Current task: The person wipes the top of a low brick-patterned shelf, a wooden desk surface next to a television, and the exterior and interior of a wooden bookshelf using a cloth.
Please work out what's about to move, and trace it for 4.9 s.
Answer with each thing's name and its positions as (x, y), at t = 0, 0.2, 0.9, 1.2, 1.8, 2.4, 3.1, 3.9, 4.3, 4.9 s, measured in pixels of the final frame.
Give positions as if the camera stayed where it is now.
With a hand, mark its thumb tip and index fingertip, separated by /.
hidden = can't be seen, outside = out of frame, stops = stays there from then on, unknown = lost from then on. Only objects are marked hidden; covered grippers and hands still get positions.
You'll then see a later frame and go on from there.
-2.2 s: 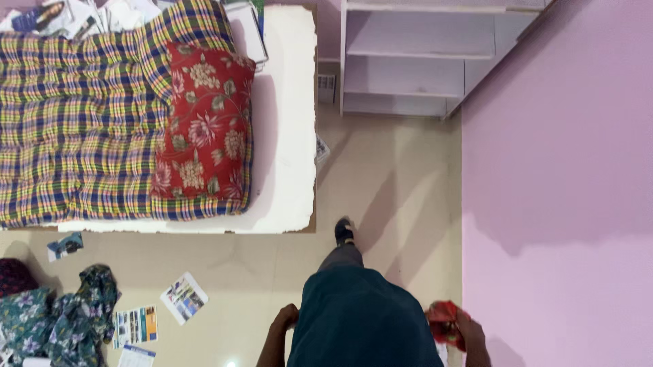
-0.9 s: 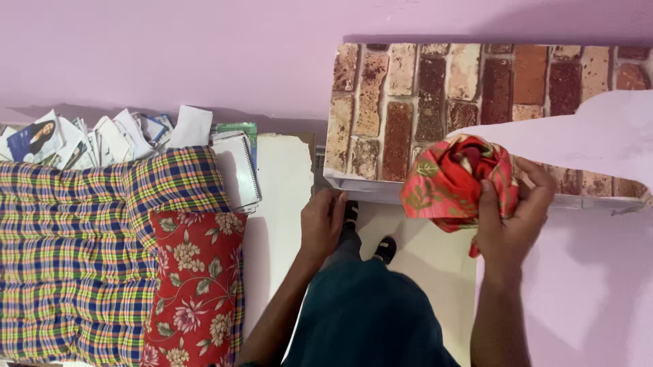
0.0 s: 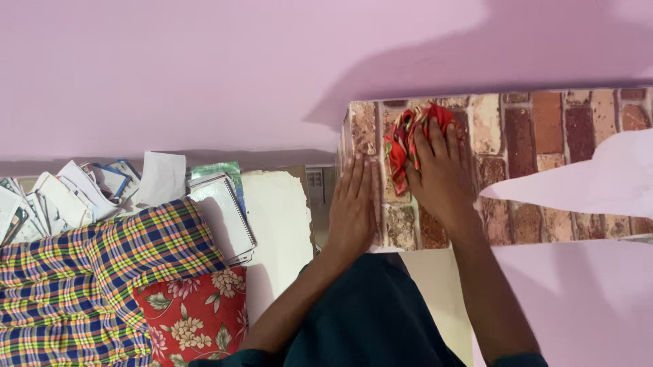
red patterned cloth: (420, 141) (394, 153) (375, 134) (377, 145) (383, 140) (412, 144) (440, 179) (451, 201) (408, 205) (400, 142)
left hand: (368, 195)/(369, 160) (373, 198)/(365, 164) (373, 193)/(355, 163) (372, 194)/(357, 166) (374, 198)/(367, 180) (367, 193)/(354, 164) (364, 190)/(354, 160) (366, 189)/(355, 160) (363, 189)/(356, 159) (364, 191)/(356, 164)
right hand: (406, 165)/(418, 128) (386, 174)/(390, 141) (374, 151)/(376, 122) (371, 163)/(375, 122) (355, 165)/(367, 137) (387, 159)/(391, 127) (417, 202)/(420, 171) (423, 220)/(427, 188) (387, 217)/(383, 188) (369, 161)/(364, 127)

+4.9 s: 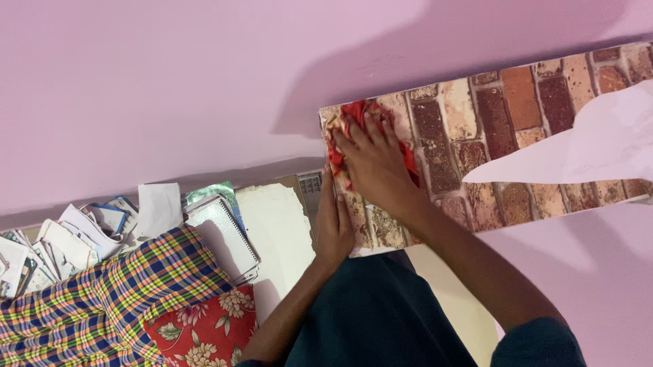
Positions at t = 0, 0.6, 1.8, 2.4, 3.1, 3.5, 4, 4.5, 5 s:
red patterned cloth: (367, 141) (408, 166) (494, 184) outside (629, 168) (578, 279) outside outside outside
left hand: (340, 196)/(329, 170) (339, 193)/(328, 164) (452, 207)/(442, 174) (574, 192)/(560, 160) (558, 194)/(541, 163) (580, 301)/(546, 273) outside outside outside
right hand: (340, 165)/(329, 132) (379, 191)/(378, 160) (484, 202)/(472, 178) (635, 181)/(631, 152) (626, 195)/(608, 173) (593, 274)/(571, 259) outside outside outside

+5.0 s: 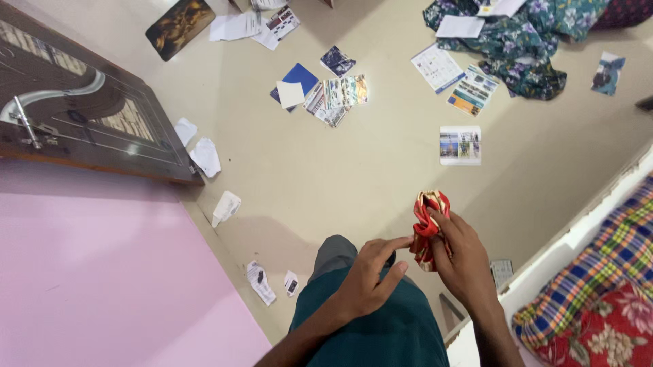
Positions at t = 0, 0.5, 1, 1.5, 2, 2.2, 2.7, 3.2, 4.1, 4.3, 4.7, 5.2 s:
red patterned cloth: (430, 226) (341, 47) outside outside outside outside outside outside outside outside stops
left hand: (405, 267)/(409, 242) (333, 55)/(334, 45) outside outside outside outside outside outside outside stops
right hand: (437, 240)/(433, 213) (351, 55)/(346, 41) outside outside outside outside outside outside outside outside stops

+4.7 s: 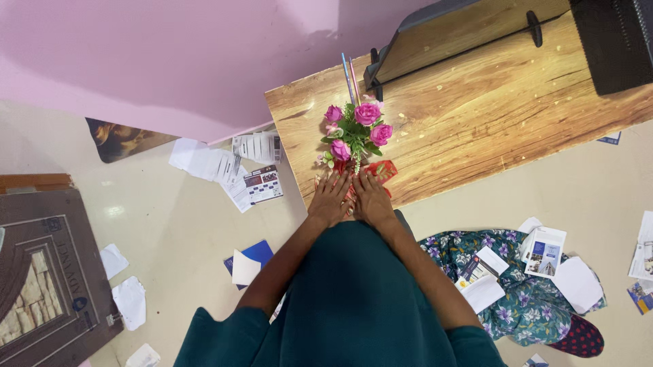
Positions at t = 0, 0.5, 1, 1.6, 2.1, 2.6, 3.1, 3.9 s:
right hand: (356, 201)/(356, 176) (356, 201)/(356, 179) (356, 187)/(355, 182) (358, 165)/(355, 165) (366, 183)/(369, 174) (364, 205)/(362, 186) (446, 180)/(408, 173) (441, 210)/(442, 209)

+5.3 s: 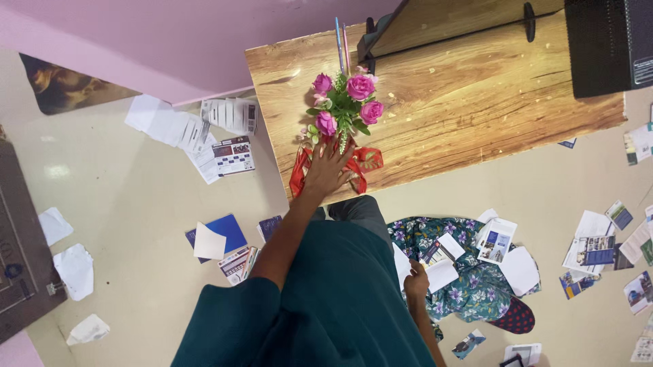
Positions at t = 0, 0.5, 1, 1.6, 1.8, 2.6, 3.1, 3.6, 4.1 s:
red patterned cloth: (335, 169) (329, 166) (325, 160) (336, 159) (332, 161) (353, 157) (356, 156) (355, 161) (356, 164)
left hand: (353, 170)/(352, 142) (345, 170)/(339, 143) (345, 163)/(333, 135) (353, 166)/(343, 141) (338, 184)/(338, 155) (352, 179)/(357, 154) (353, 179)/(357, 153) (352, 185)/(357, 158) (353, 186)/(356, 160)
right hand: (411, 270)/(409, 252) (410, 258)/(405, 253) (409, 249)/(405, 259) (411, 254)/(409, 254) (411, 252)/(408, 254) (407, 262)/(404, 264) (412, 262)/(407, 262) (407, 259)/(402, 268) (406, 261)/(400, 267)

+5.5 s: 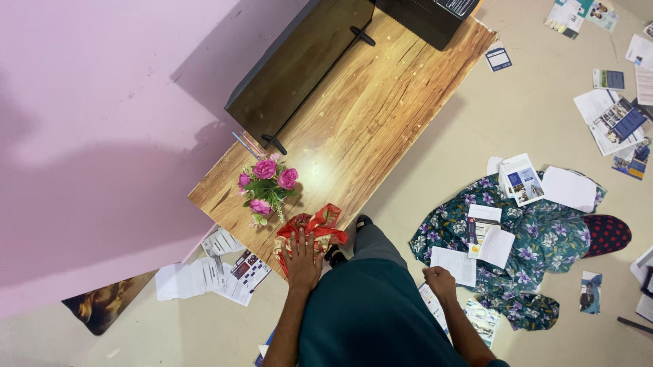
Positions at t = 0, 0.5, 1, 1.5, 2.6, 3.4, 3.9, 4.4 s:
red patterned cloth: (310, 234) (307, 236) (307, 233) (306, 232) (304, 226) (299, 242) stops
left hand: (322, 252)/(310, 232) (319, 253)/(306, 233) (319, 251)/(307, 231) (318, 251)/(306, 232) (316, 242)/(303, 224) (314, 260)/(302, 238) (316, 263)/(303, 242) (311, 261)/(301, 240)
right hand: (422, 267)/(424, 274) (420, 263)/(422, 269) (419, 266)/(420, 272) (410, 263)/(418, 274) (412, 266)/(422, 275) (313, 252)/(304, 235) (317, 259)/(305, 242) (317, 257)/(304, 240)

